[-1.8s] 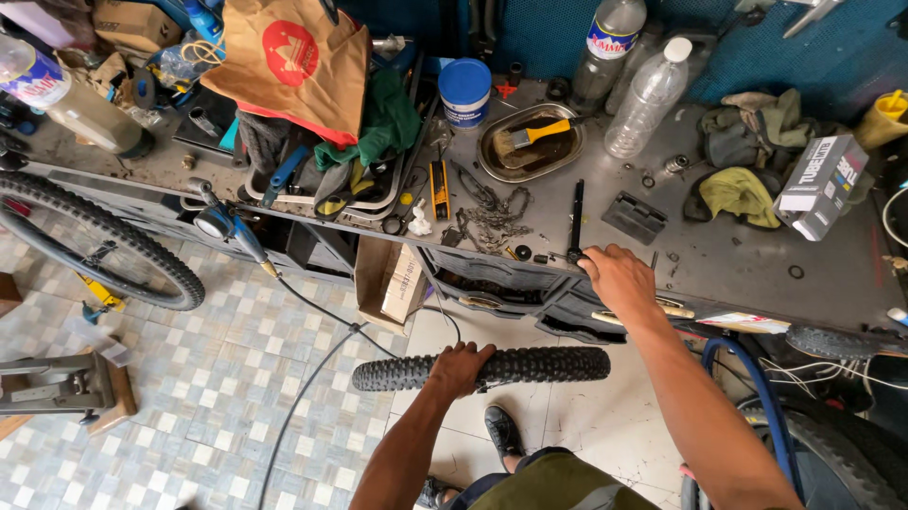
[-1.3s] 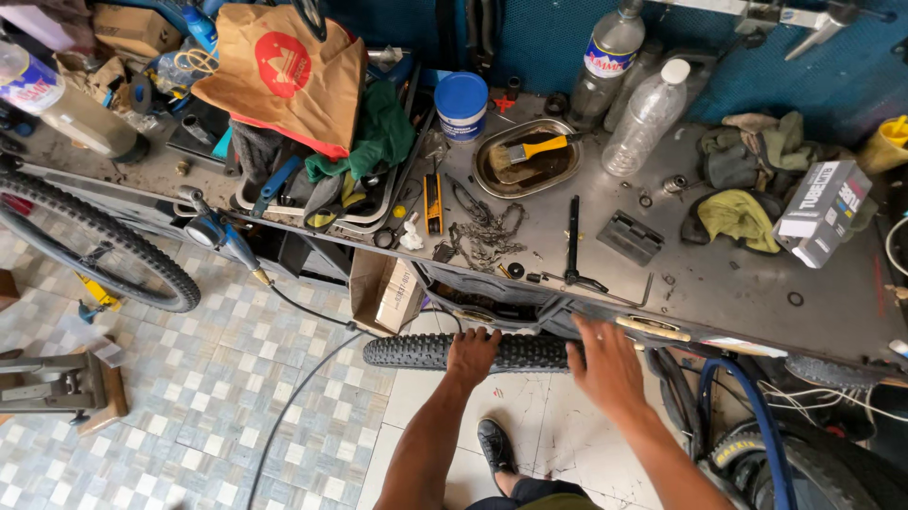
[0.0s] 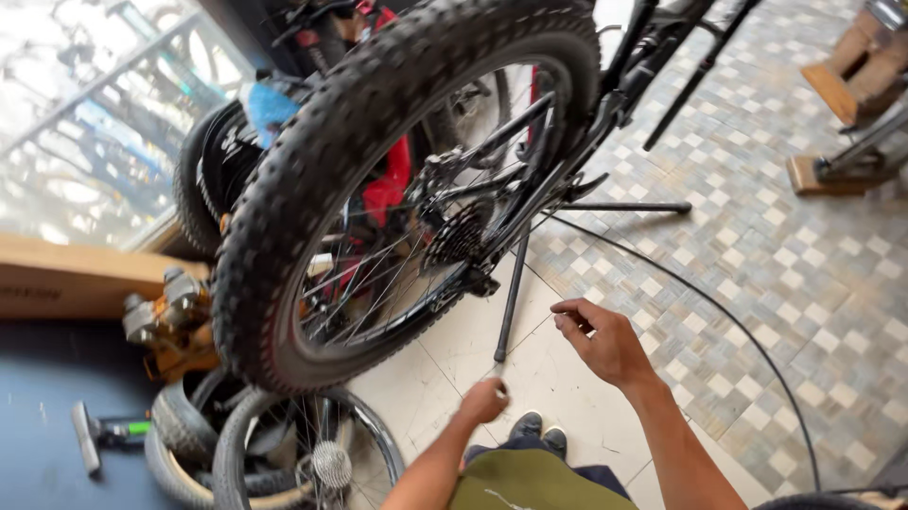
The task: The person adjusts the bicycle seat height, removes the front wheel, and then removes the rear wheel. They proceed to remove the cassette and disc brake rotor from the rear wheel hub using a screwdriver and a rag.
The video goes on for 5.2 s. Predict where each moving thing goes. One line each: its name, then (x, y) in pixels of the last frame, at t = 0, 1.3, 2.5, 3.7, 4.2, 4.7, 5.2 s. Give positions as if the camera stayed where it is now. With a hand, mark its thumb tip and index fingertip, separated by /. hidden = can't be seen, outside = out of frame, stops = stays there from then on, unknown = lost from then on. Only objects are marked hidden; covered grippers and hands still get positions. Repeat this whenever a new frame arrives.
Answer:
left hand: (508, 400)/(504, 392) (342, 215)/(349, 223) (471, 185)/(495, 162) (476, 164)/(497, 138) (561, 101)/(557, 107) (523, 130)/(580, 134) (533, 123)/(569, 125)
right hand: (561, 319)/(557, 310) (462, 254)/(466, 252) (396, 307)/(441, 243) (435, 201)/(440, 197) (405, 189)/(409, 194) (503, 133)/(505, 139) (528, 141)/(526, 144)

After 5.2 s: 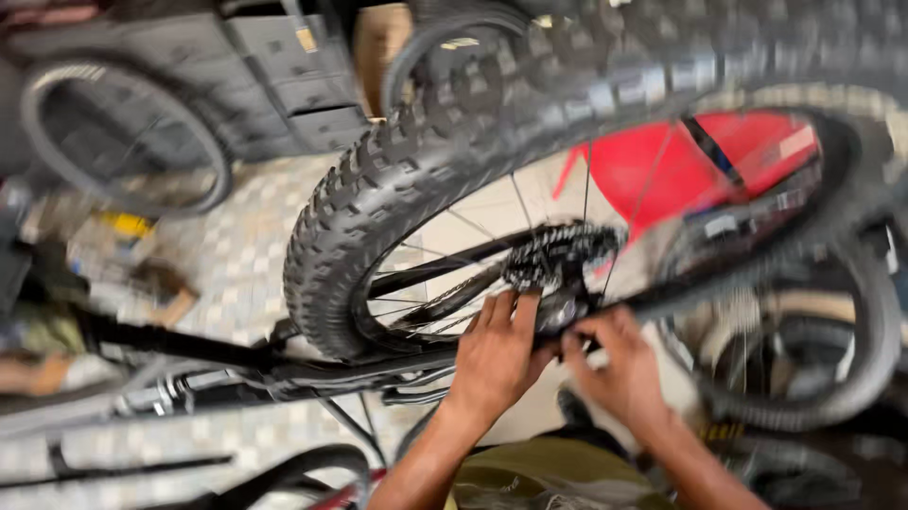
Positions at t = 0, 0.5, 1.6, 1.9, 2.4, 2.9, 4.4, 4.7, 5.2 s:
long black thru-axle with lever: hidden hidden (597, 331) (599, 329) (600, 342) (600, 360) (601, 356) (585, 340) (571, 355)
left hand: (557, 349)/(533, 296) (573, 335)/(542, 306) (575, 345)/(552, 303) (574, 344)/(553, 308) (576, 348)/(554, 314) (573, 349)/(551, 311) (581, 192)/(596, 156) (540, 153)/(588, 151) (541, 153)/(588, 148)
right hand: (567, 337)/(577, 327) (629, 341)/(625, 351) (630, 346)/(596, 348) (629, 350)/(597, 351) (611, 357)/(616, 352) (574, 380)/(607, 364) (597, 377)/(606, 368) (592, 374)/(596, 345) (570, 394)/(568, 366)

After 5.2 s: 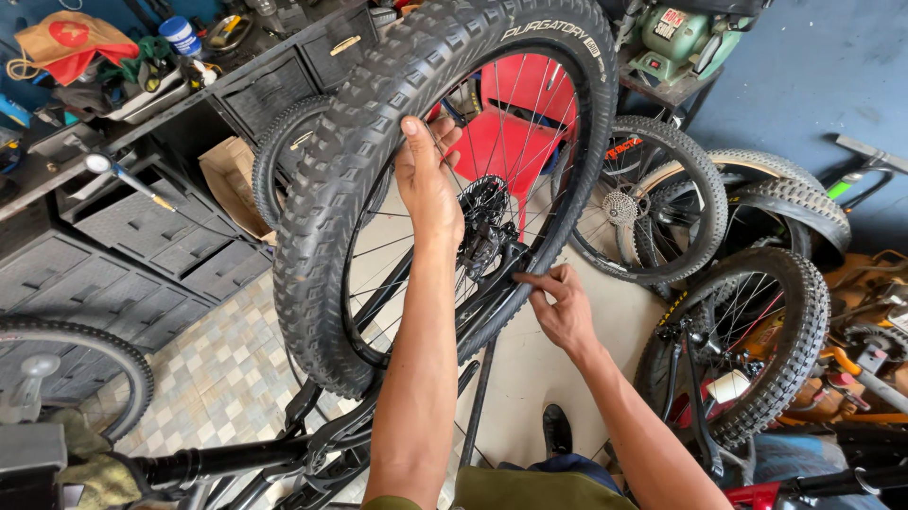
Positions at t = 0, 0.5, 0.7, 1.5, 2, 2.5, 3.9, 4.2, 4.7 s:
long black thru-axle with lever: (519, 266) (518, 263) (538, 259) (522, 259) (520, 271) (545, 256) (540, 257) (527, 264) (546, 256)
right hand: (536, 292)/(522, 275) (539, 292)/(521, 273) (557, 285)/(548, 265) (546, 297)/(530, 269) (540, 296)/(524, 273) (554, 272)/(548, 268) (555, 276)/(547, 261) (543, 291)/(528, 275) (559, 284)/(553, 260)

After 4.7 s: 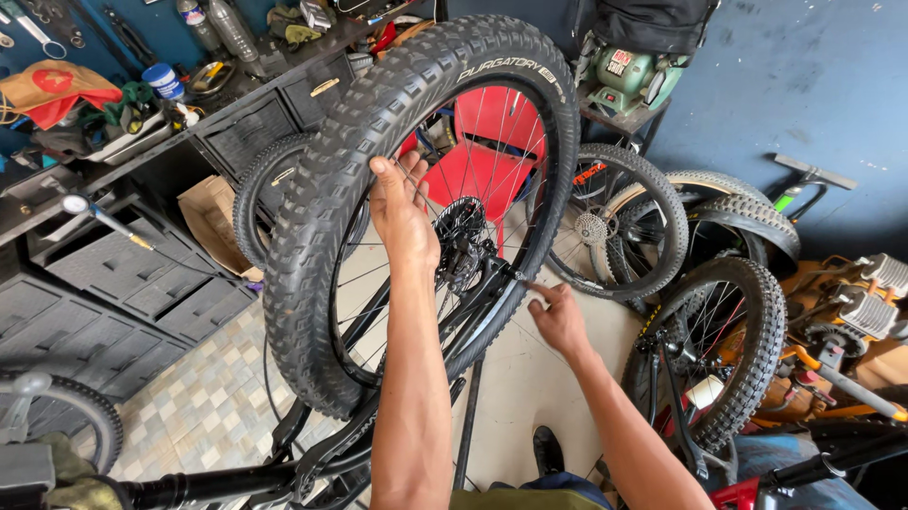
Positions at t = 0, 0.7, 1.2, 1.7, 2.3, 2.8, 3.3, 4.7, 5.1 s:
wide Purgatory bicycle wheel with cassette: (434, 224) (440, 223) (425, 213) (438, 203) (447, 194) (428, 202) (445, 204) (430, 347) (425, 355)
long black thru-axle with lever: (516, 279) (509, 274) (541, 302) (555, 317) (567, 324) (715, 350) (727, 250) (411, 97) (345, 100)
left hand: (376, 167)/(401, 156) (374, 168)/(397, 160) (378, 168)/(404, 159) (372, 176)/(398, 170) (368, 178)/(392, 174) (399, 183)/(408, 180) (407, 181)/(407, 195) (495, 312)/(494, 320) (522, 308)/(526, 313)
right hand: (530, 304)/(524, 282) (507, 275)/(521, 280) (565, 310)/(567, 333) (592, 337)/(604, 361) (611, 339)/(615, 371) (774, 405)/(744, 430) (778, 293)/(745, 311) (440, 107)/(440, 122) (380, 114)/(382, 128)

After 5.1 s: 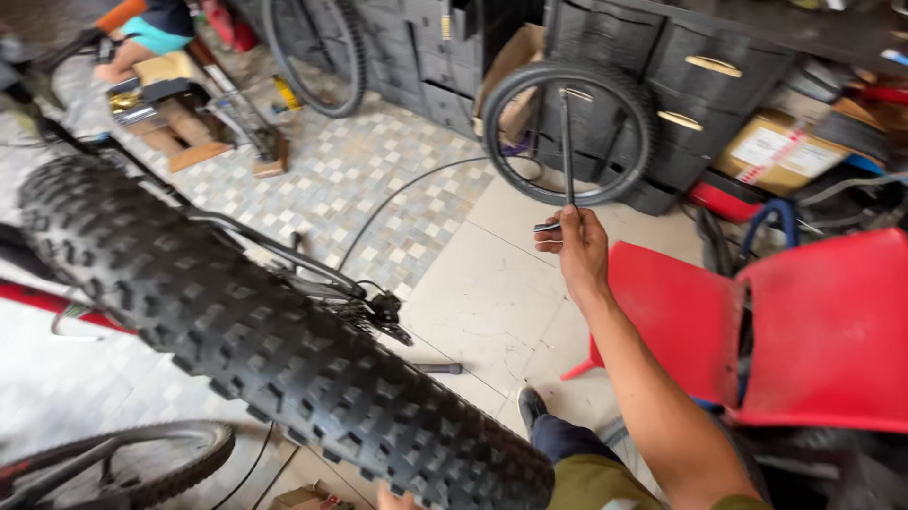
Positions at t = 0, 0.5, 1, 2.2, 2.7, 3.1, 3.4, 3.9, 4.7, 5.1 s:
wide Purgatory bicycle wheel with cassette: (284, 340) (193, 380) (279, 351) (279, 351) (279, 351) (279, 351) (279, 351) (301, 369) (303, 374) (313, 366)
long black thru-axle with lever: (567, 156) (546, 95) (612, 34) (694, 29) hidden hidden hidden hidden hidden hidden
black rear derailleur: (383, 315) (383, 315) (383, 315) (383, 315) (383, 315) (383, 315) (383, 315) (373, 345) (370, 344) (380, 345)
left hand: (406, 458)/(402, 464) (453, 459)/(451, 468) (483, 383)/(482, 394) (599, 71)/(590, 89) (520, 261)/(515, 275) (513, 478)/(496, 490) outside (422, 501)/outside (411, 486)/(308, 461) (446, 478)/(339, 461)
right hand: (570, 210)/(557, 220) (536, 145)/(526, 155) (596, 76)/(588, 87) (648, 33)/(674, 16) (483, 106)/(478, 95) (422, 295)/(432, 296) (392, 364)/(408, 343) (373, 366)/(398, 341) (372, 355)/(406, 345) (401, 376)/(431, 365)

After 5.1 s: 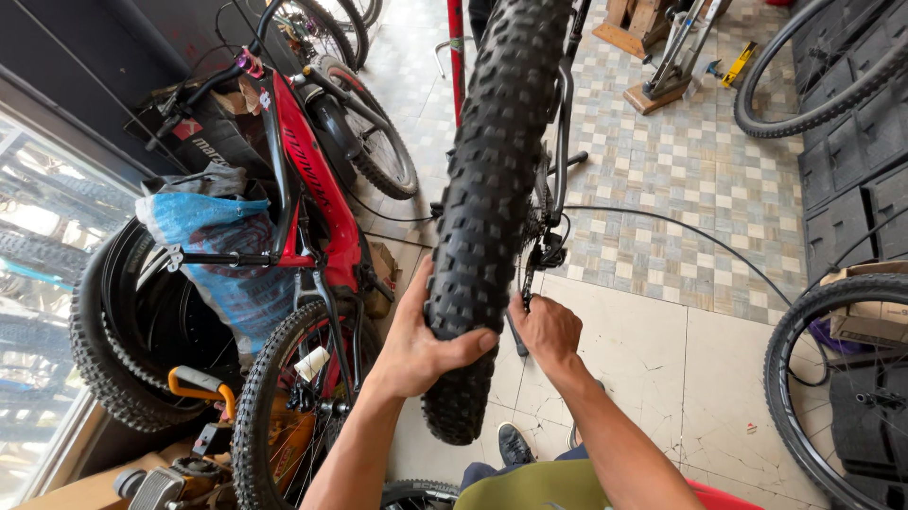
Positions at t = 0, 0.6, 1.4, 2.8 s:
wide Purgatory bicycle wheel with cassette: (494, 220) (482, 251) (441, 390) (642, 402)
left hand: (491, 339)/(461, 257) (450, 430)/(431, 340) (443, 429)/(415, 390) (675, 455)/(721, 446)
right hand: (514, 295)/(532, 317) (514, 278)/(536, 305) (517, 281)/(539, 311) (696, 403)/(712, 402)

